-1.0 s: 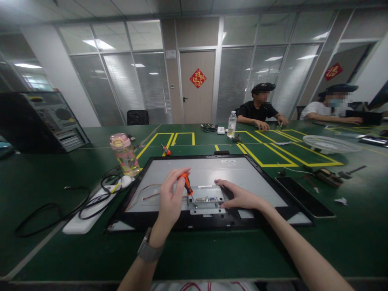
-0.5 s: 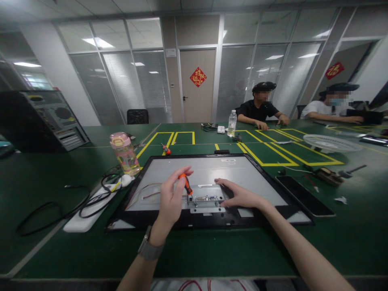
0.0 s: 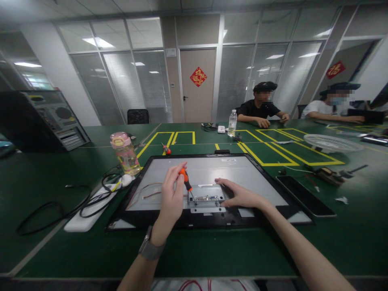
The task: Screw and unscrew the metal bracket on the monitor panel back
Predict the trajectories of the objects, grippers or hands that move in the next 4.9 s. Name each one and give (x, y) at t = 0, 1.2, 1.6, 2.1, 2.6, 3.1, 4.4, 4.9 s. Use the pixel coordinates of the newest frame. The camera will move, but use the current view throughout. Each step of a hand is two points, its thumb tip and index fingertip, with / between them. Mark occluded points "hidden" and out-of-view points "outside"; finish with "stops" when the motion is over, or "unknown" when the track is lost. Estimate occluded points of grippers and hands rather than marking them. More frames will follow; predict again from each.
left hand: (182, 174)/(188, 164) (185, 177)/(191, 169) (186, 176)/(190, 169) (185, 177)/(190, 166) (191, 178)/(192, 170) (187, 177)/(191, 168) (186, 176)/(190, 171) (183, 175)/(189, 168)

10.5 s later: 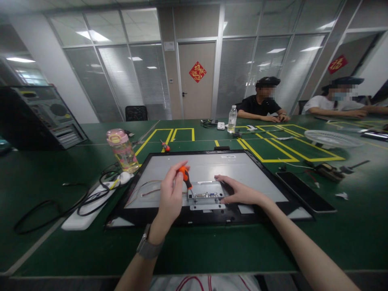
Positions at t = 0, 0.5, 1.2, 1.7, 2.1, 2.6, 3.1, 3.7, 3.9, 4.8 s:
orange and black screwdriver: (189, 183) (189, 183) (200, 185) (203, 186) (204, 185) (223, 181) (210, 180) (213, 181) stops
left hand: (182, 172)/(187, 163) (189, 175)/(191, 165) (200, 179)/(191, 172) (201, 180)/(194, 173) (203, 180)/(199, 171) (226, 175)/(232, 170) (208, 168)/(213, 164) (215, 173)/(219, 165) stops

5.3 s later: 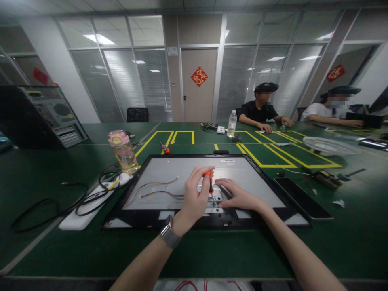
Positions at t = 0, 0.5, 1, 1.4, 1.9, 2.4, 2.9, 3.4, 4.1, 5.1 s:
left hand: (209, 176)/(217, 170) (203, 172)/(212, 167) (203, 174)/(213, 165) (207, 176)/(214, 168) (207, 175)/(213, 170) (207, 176)/(216, 167) (206, 175)/(213, 166) (205, 174)/(212, 163) (209, 176)/(216, 168) (211, 177)/(216, 169)

